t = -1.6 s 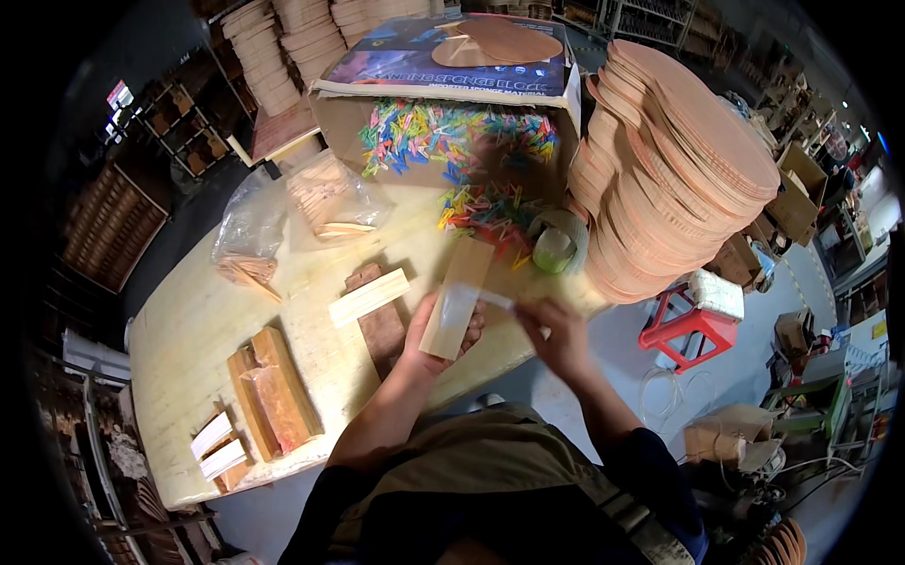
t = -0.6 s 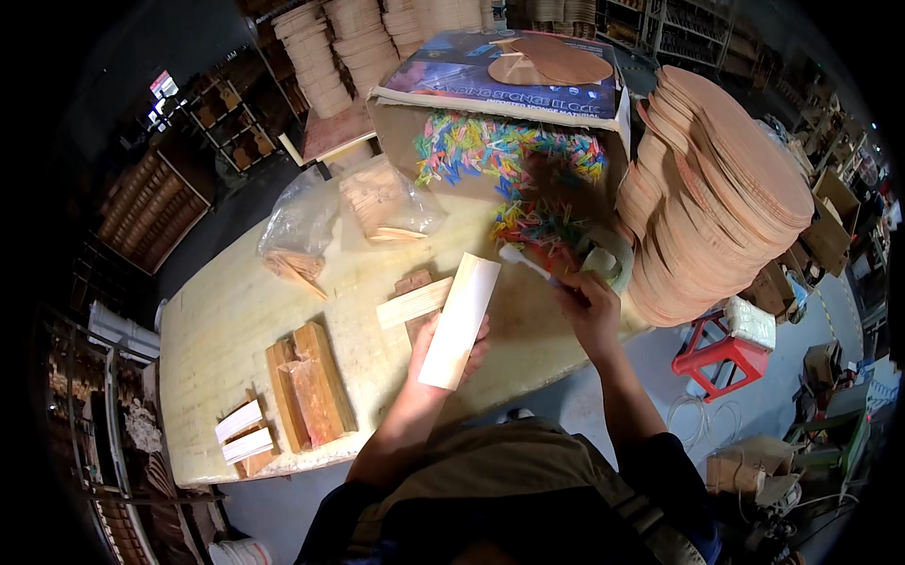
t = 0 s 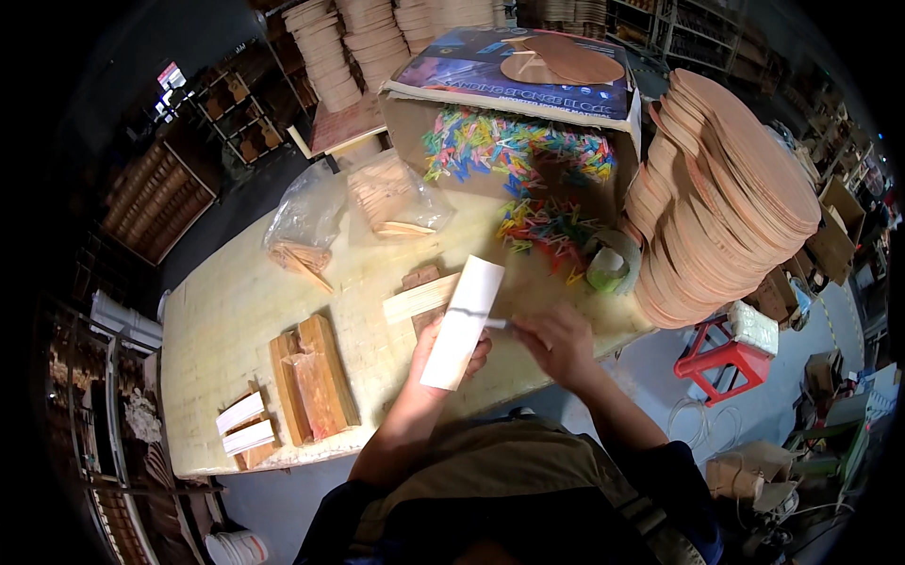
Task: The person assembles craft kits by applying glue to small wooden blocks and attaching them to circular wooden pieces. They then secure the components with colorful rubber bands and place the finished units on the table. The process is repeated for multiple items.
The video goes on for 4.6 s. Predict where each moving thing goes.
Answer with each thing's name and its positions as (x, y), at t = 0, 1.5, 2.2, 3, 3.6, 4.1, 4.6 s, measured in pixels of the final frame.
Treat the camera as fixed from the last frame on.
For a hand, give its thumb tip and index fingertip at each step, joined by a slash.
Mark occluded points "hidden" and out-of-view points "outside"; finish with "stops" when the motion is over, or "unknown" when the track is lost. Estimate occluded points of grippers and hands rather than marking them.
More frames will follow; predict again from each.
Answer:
bundle of thin wooden strips: (462, 323) (435, 305) (433, 308) (417, 308) (405, 307) (431, 318) (430, 326)
purple and white toothbrush: (502, 325) (484, 318) (473, 330) (450, 380) (464, 371) (501, 281) (477, 324)
left hand: (441, 314)/(485, 321) (419, 294)/(459, 296) (414, 301)/(455, 301) (405, 297)/(443, 297) (392, 298)/(432, 295) (418, 309)/(456, 312) (415, 320)/(456, 324)
right hand: (527, 326)/(524, 315) (511, 330)/(508, 320) (495, 348)/(491, 340) (484, 364)/(475, 357) (493, 364)/(487, 355) (514, 309)/(510, 299) (505, 318)/(503, 307)

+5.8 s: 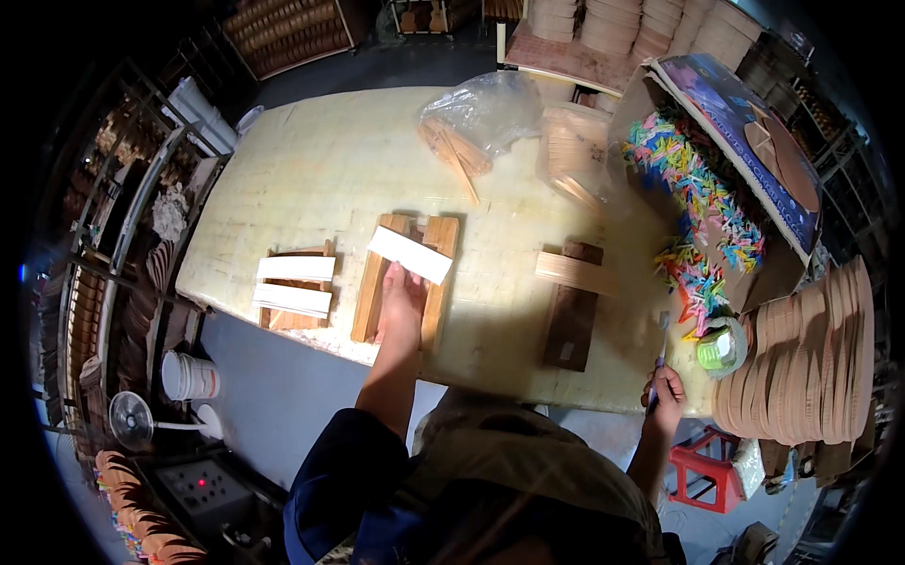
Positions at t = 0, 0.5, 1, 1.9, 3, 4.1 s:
bundle of thin wooden strips: (577, 273) (577, 273) (587, 276) (616, 322) (636, 341) (624, 329)
purple and white toothbrush: (658, 367) (660, 370) (683, 389) (716, 371) (683, 343) (646, 354)
left hand: (395, 267)/(399, 260) (423, 273)/(411, 264) (567, 282)/(574, 262) (605, 307)/(610, 321) (619, 319)/(638, 344) (610, 310)/(629, 329)
right hand: (662, 371)/(656, 368) (663, 381)/(658, 379) (683, 400)/(678, 395) (725, 374)/(722, 376) (683, 361)/(691, 352) (667, 367)/(673, 356)

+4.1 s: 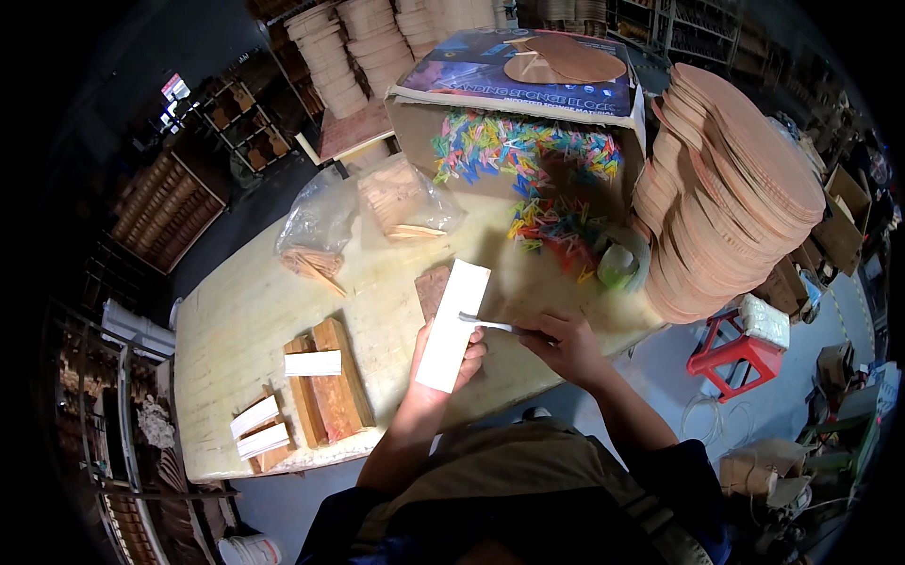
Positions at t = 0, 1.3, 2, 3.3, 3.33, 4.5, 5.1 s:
bundle of thin wooden strips: (454, 325) (428, 330) (442, 323) (430, 335) (432, 334) (445, 345) (397, 363)
purple and white toothbrush: (505, 328) (633, 272) (491, 350) (464, 382) (464, 366) (507, 285) (603, 292)
left hand: (446, 316)/(473, 319) (407, 327)/(447, 320) (423, 318)/(463, 315) (416, 327)/(455, 326) (418, 328)/(457, 327) (425, 341)/(463, 341) (379, 364)/(413, 359)
right hand: (536, 324)/(532, 312) (639, 271)/(641, 273) (515, 360)/(508, 347) (488, 378)/(477, 369) (490, 367)/(480, 356) (522, 306)/(519, 293) (601, 287)/(608, 286)

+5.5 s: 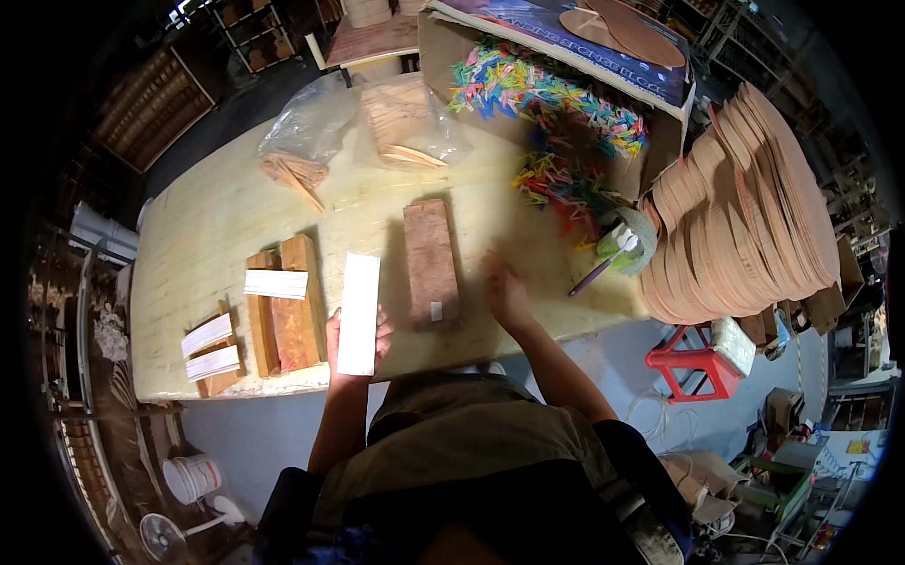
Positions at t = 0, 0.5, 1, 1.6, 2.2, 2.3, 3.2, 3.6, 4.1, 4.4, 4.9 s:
bundle of thin wooden strips: (359, 314) (356, 319) (370, 313) (346, 310) (270, 328) (277, 325) stops
left hand: (340, 312)/(377, 308) (337, 320)/(370, 314) (349, 310)/(386, 307) (324, 312)/(362, 297) (264, 346)/(265, 316) (270, 341)/(270, 315) (438, 303)/(439, 289) (613, 278)/(617, 287) (626, 297)/(626, 276) (700, 286)/(720, 242) (771, 273)/(802, 242)
right hand: (494, 278)/(493, 256) (486, 276)/(484, 252) (567, 275)/(573, 259) (608, 292)/(622, 272) (603, 278)/(619, 261) (597, 277)/(611, 260) (625, 268)/(629, 265) (642, 282)/(636, 286) (640, 291)/(637, 293) (750, 335)/(740, 335) (841, 226)/(829, 229)

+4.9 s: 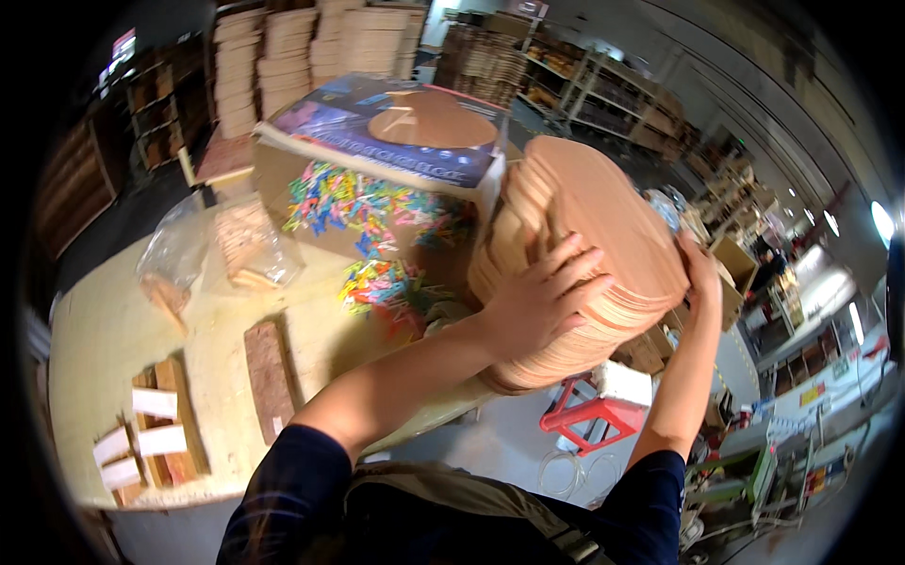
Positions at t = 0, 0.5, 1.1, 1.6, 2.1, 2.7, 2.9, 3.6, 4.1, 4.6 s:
guitar-shaped wooden panel: (622, 219) (621, 221) (627, 214) (558, 170) (289, 409) (283, 383) (287, 379) (285, 380) (285, 384) (282, 395)
left hand: (582, 323)/(609, 279) (589, 320)/(613, 278) (590, 319)/(611, 277) (477, 288)/(416, 237) (258, 451)/(259, 456) (249, 428)/(251, 434) (251, 424)/(253, 430) (249, 429)/(256, 439) (250, 436)/(251, 437) (247, 433)/(244, 430)
right hand: (686, 234)/(675, 243) (692, 228)/(690, 246) (697, 221)/(692, 240) (685, 230)/(694, 212) (345, 423)/(347, 422) outside outside unknown

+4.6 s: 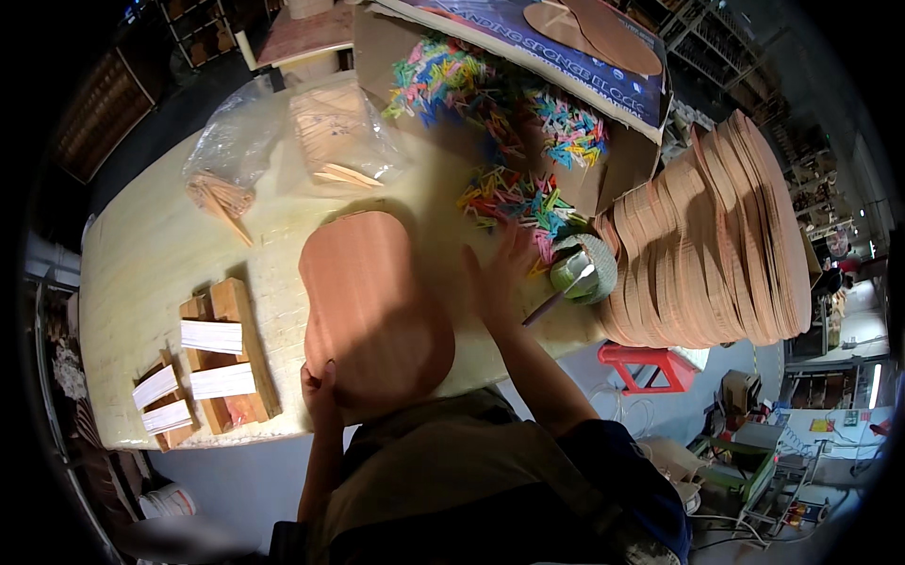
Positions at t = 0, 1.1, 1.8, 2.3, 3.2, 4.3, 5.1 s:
single thin wooden strip: hidden hidden hidden hidden (236, 388) (362, 294) (360, 296)
bunch of colorful clothespins: (518, 205) (478, 196) (462, 187) stops
left hand: (330, 364)/(325, 359) (308, 370)/(314, 365) (308, 381)/(315, 375) (265, 409)/(245, 409) (220, 393)/(221, 391) (367, 295)/(370, 294) (373, 292)/(372, 292)
right hand: (471, 249)/(517, 223) (512, 190)/(547, 194) (487, 183)/(512, 178) (474, 250)/(472, 224) (477, 249)/(490, 229) (443, 270)/(433, 272) (396, 201)/(392, 196)

